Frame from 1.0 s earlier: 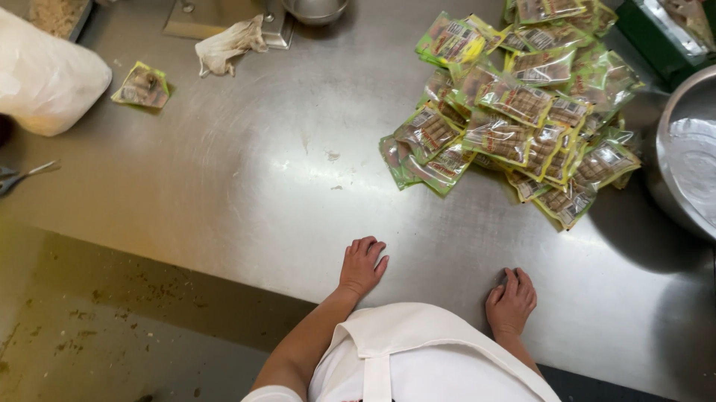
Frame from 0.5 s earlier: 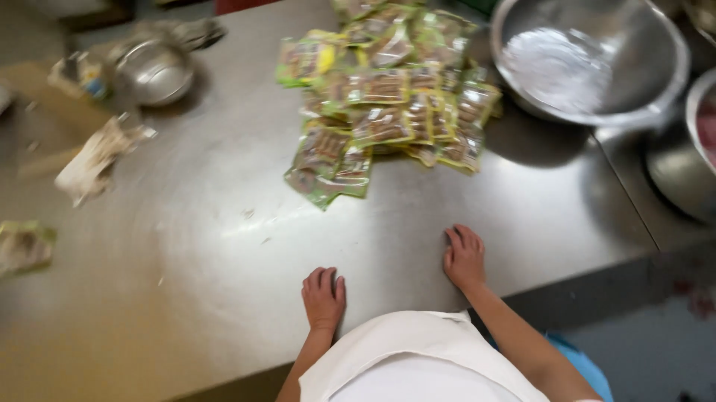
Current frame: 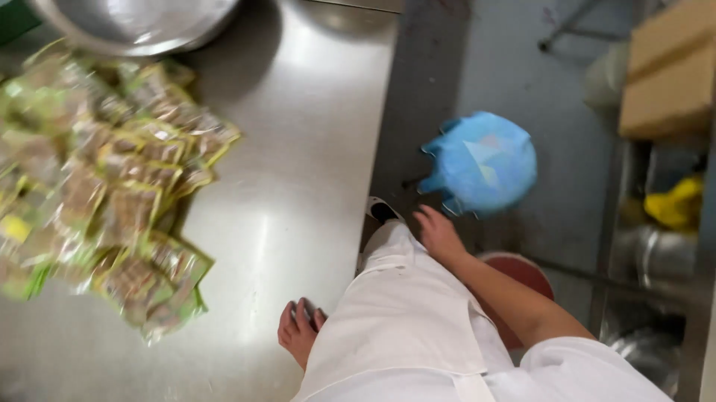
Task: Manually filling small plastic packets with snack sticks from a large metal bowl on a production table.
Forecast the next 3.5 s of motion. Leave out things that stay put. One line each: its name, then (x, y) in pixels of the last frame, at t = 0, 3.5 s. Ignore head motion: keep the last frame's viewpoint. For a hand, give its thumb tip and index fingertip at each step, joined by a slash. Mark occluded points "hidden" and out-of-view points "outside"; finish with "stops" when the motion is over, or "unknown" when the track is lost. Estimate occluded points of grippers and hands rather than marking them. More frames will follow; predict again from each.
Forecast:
left hand: (315, 312)/(301, 302) outside
right hand: (425, 237)/(416, 221) (233, 282)/(221, 273)

